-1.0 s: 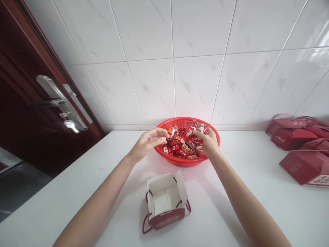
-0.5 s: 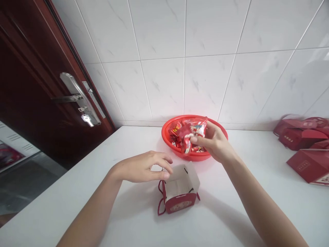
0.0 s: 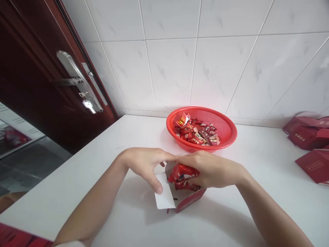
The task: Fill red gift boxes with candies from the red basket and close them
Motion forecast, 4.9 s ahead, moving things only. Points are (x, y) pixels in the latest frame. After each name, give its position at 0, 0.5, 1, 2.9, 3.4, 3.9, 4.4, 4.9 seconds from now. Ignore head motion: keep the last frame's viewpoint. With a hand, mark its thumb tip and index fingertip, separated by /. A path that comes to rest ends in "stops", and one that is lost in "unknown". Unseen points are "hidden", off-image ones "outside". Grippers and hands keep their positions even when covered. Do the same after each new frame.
red gift box with cord handles: (182, 189) (182, 192) (182, 191) (185, 191) (187, 193) (192, 197) (191, 193) (192, 196)
handful of red wrapped candies: (184, 177) (184, 187) (182, 188) (185, 194) (188, 195) (191, 195) (192, 194) (191, 200)
left hand: (164, 202)/(188, 170) (168, 203)/(190, 160) (168, 202)/(190, 161) (169, 207)/(193, 162) (171, 209)/(195, 163) (173, 212)/(198, 162) (175, 206)/(196, 161) (176, 211)/(197, 163)
right hand: (192, 179)/(177, 176) (192, 189)/(180, 186) (192, 180)/(182, 184) (195, 191)/(190, 197) unknown

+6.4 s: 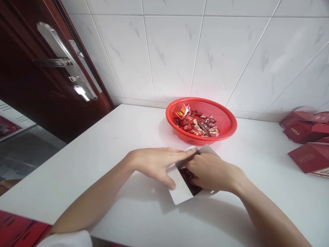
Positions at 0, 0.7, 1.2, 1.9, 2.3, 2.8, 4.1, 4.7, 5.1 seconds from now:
red gift box with cord handles: (191, 178) (191, 176) (191, 176) (190, 173) (190, 173) (192, 180) (183, 164) (181, 162) (182, 160)
handful of red wrapped candies: (190, 179) (188, 176) (189, 176) (188, 173) (188, 175) (182, 161) (182, 161) (182, 161) hidden
left hand: (176, 191)/(196, 149) (177, 189)/(195, 150) (176, 187)/(194, 148) (176, 186)/(193, 147) (175, 186)/(194, 148) (177, 189)/(197, 150) (167, 174)/(182, 139) (169, 171)/(179, 137) (176, 159)/(186, 139)
right hand: (196, 175)/(196, 180) (192, 177)/(195, 180) (195, 177)/(192, 178) (192, 169)/(185, 171) (193, 173)/(188, 177) (205, 164)/(200, 174) (209, 159)/(198, 146) (203, 160)/(194, 161) (200, 169)/(193, 172)

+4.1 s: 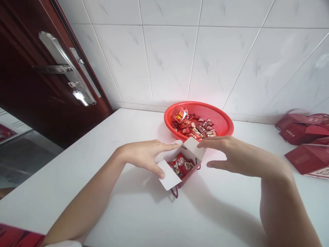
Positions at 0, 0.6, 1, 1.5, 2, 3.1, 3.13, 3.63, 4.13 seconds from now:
left hand: (165, 178)/(181, 143) (168, 175)/(178, 141) (174, 163)/(184, 143) (176, 165)/(186, 153) (178, 174)/(185, 163) (176, 168)/(172, 167) (177, 168)/(172, 167) (178, 171)/(172, 168) (178, 171)/(174, 167)
right hand: (207, 162)/(196, 150) (201, 164)/(192, 165) (198, 173)/(191, 176) (201, 172)/(192, 173) (204, 173)/(193, 173) (200, 170)/(197, 172) (201, 171)/(197, 172) (200, 173)/(194, 171) (201, 172)/(191, 167)

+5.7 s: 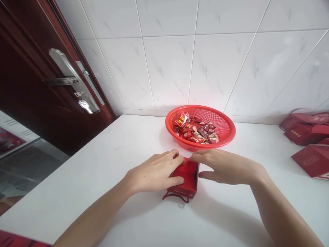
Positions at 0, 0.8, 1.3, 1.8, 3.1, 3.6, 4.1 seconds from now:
left hand: (180, 177)/(175, 174) (177, 180)/(180, 169) (175, 183)/(178, 174) (174, 176)/(175, 174) (175, 180)/(174, 175) (181, 182)/(180, 175) (184, 183)/(182, 171)

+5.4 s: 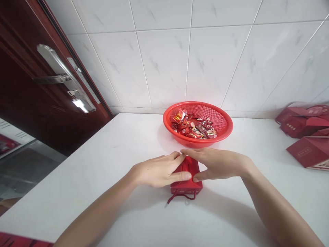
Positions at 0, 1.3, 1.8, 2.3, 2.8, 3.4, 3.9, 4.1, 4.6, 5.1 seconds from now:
red gift box with cord handles: (186, 176) (186, 178) (186, 178) (185, 176) (184, 176) (182, 176) (178, 171) (178, 172) (180, 179) (174, 188)
left hand: (192, 175)/(186, 166) (189, 173)/(183, 152) (187, 174)/(179, 148) (185, 173)/(177, 149) (185, 172)/(168, 142) (183, 169)/(178, 159) (178, 165)/(173, 160) (179, 165)/(174, 159) (182, 167)/(179, 158) (170, 160)/(175, 148)
right hand: (194, 179)/(183, 162) (188, 175)/(171, 154) (182, 163)/(173, 152) unknown

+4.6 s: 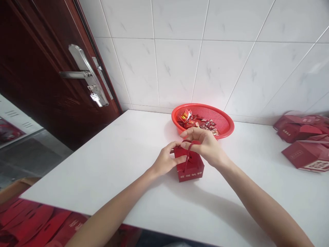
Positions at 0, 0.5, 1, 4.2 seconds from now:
red gift box with cord handles: (189, 164) (184, 170) (191, 169) (292, 150)
left hand: (190, 156)/(186, 149) (181, 148)/(184, 140) (191, 162)/(190, 146) (187, 159)/(189, 157)
right hand: (182, 145)/(182, 139) (182, 146)/(183, 136) (192, 154)/(187, 143) (277, 125)/(275, 125)

